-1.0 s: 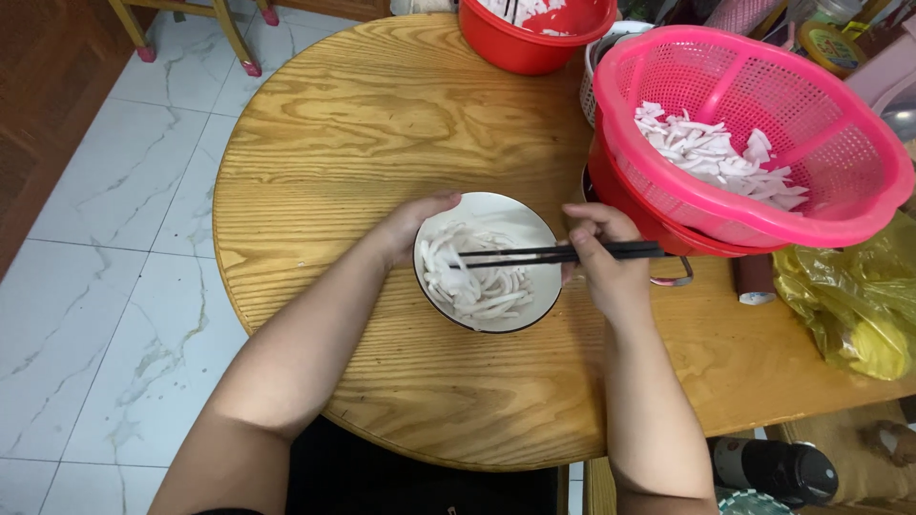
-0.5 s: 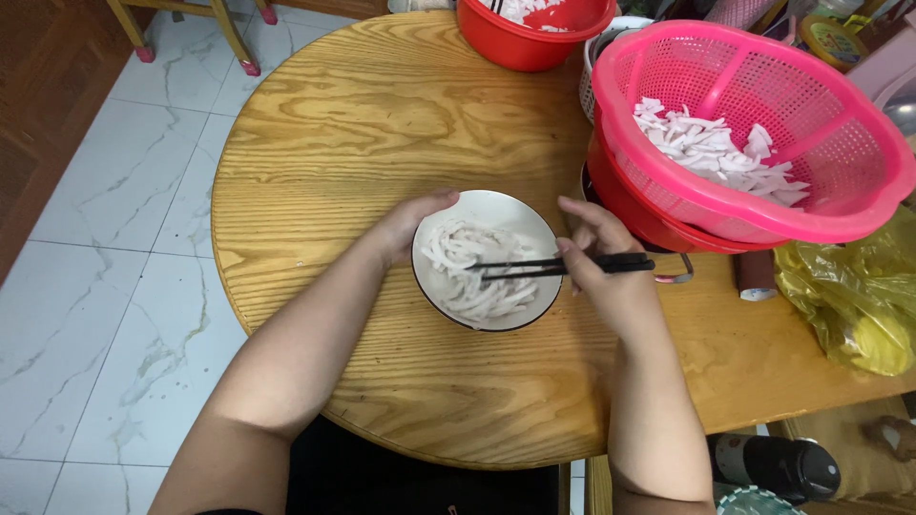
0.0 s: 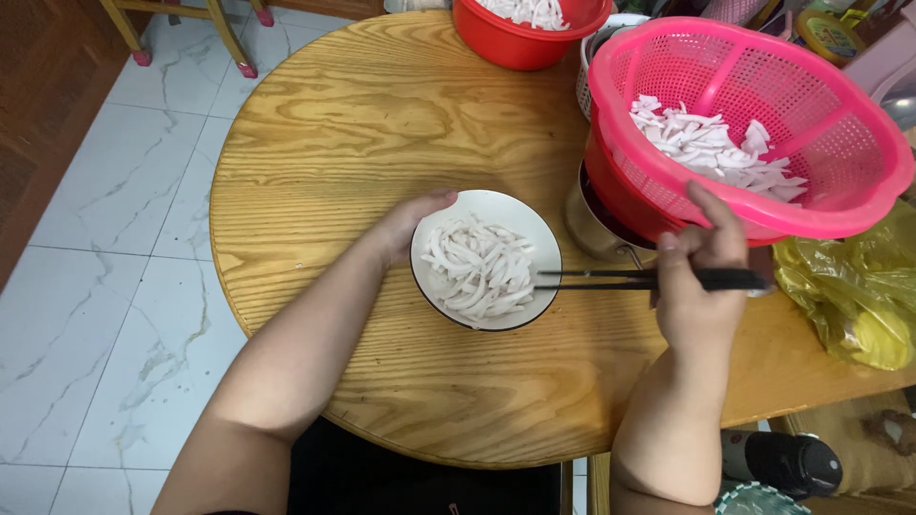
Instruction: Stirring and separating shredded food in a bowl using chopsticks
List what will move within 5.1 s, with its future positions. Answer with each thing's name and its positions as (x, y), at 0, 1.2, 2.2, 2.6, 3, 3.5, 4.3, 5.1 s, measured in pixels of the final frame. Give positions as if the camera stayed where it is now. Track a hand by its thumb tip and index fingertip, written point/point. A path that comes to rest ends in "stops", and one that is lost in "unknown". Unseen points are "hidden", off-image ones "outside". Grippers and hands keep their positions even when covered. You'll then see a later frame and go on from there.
pair of black chopsticks: (651, 280) (624, 266) (532, 257) (599, 265) (592, 246) (556, 263) (573, 261) (559, 252)
right hand: (668, 236)/(694, 185) (646, 233)/(681, 176) (547, 244)/(541, 218) (596, 246)/(593, 216) (578, 226)/(579, 192) (553, 256)/(556, 213) (568, 241)/(583, 188) (578, 220)/(600, 173)

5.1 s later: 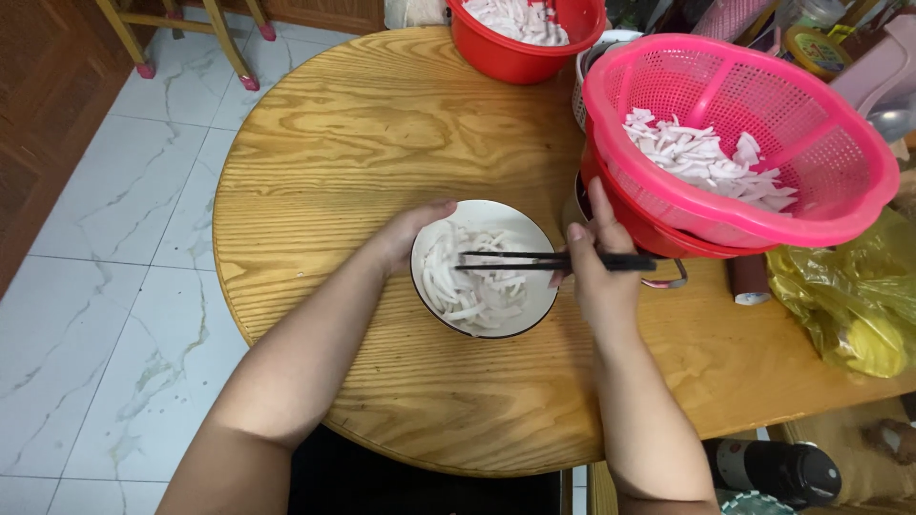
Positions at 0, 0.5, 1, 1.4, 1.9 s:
pair of black chopsticks: (557, 260) (551, 274) (591, 301) (576, 274) (518, 279)
right hand: (576, 229)/(597, 184) (548, 253)/(569, 189) (593, 275)/(631, 190) (563, 266)/(584, 211) (509, 281)/(517, 227)

